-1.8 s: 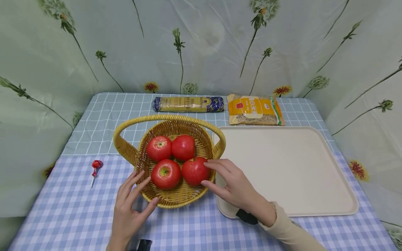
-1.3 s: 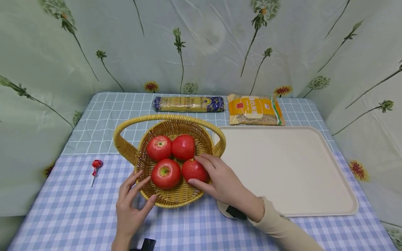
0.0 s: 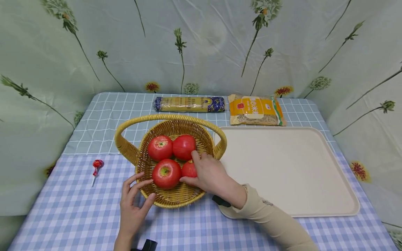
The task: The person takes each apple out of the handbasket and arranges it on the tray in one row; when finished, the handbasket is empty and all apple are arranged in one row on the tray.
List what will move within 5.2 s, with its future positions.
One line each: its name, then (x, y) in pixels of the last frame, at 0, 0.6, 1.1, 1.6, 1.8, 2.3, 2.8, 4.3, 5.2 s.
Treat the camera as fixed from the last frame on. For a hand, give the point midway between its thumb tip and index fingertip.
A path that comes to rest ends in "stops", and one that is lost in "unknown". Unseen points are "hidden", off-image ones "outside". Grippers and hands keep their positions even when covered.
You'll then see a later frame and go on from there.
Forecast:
red apple: (193, 172) (191, 173) (191, 174) (191, 173) (192, 174) (194, 178) (199, 180) (228, 178) (240, 163)
left hand: (150, 189) (150, 190) (150, 190) (150, 189) (150, 189) (150, 189) (148, 184) (145, 180) (146, 180)
right hand: (185, 171) (184, 174) (183, 175) (183, 173) (184, 172) (188, 177) (193, 179) (225, 177) (237, 162)

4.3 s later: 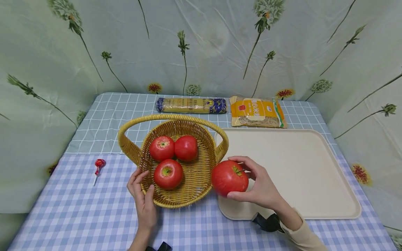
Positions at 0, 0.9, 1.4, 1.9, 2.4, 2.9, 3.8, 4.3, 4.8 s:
red apple: (229, 178) (242, 164) stops
right hand: (227, 177) (239, 163) (237, 163) (236, 164) (235, 165) (235, 165) (238, 160) (234, 163) (208, 175)

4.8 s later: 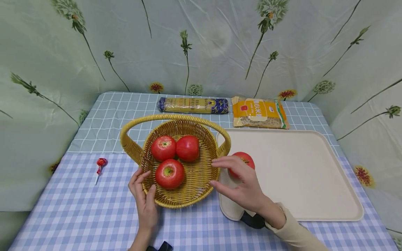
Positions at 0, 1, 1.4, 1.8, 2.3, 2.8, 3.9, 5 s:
right hand: (210, 176) (166, 176) (165, 176) (164, 178) (165, 178) (166, 178) (165, 181) (172, 178)

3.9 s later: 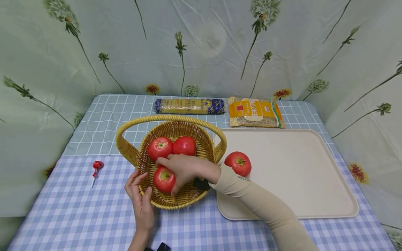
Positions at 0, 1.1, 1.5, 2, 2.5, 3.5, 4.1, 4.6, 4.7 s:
red apple: (166, 178) (173, 176) (176, 176) (180, 176) (189, 180) (238, 169) (263, 156) (268, 157) (268, 158)
right hand: (161, 183) (168, 179) (170, 178) (173, 180) (183, 182) (234, 168) (261, 155) (267, 155) (267, 155)

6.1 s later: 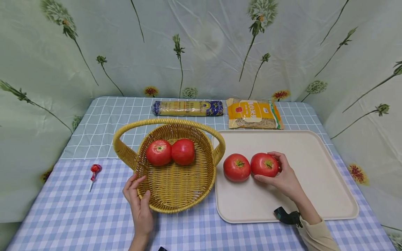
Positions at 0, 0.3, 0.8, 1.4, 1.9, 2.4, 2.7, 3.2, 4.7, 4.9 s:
right hand: (263, 165) (262, 164) (260, 163) (260, 163) (262, 162) (263, 158) (249, 159) (214, 169) (171, 149) (172, 150)

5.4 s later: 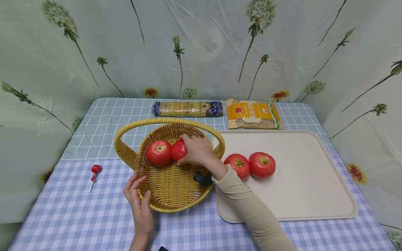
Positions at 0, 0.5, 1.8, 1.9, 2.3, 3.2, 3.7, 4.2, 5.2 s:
red apple: (181, 151) (181, 151) (179, 150) (178, 150) (177, 154) (180, 170) (187, 178) (206, 177) (252, 159)
right hand: (176, 151) (176, 152) (171, 151) (170, 152) (169, 154) (172, 170) (180, 180) (204, 177) (251, 155)

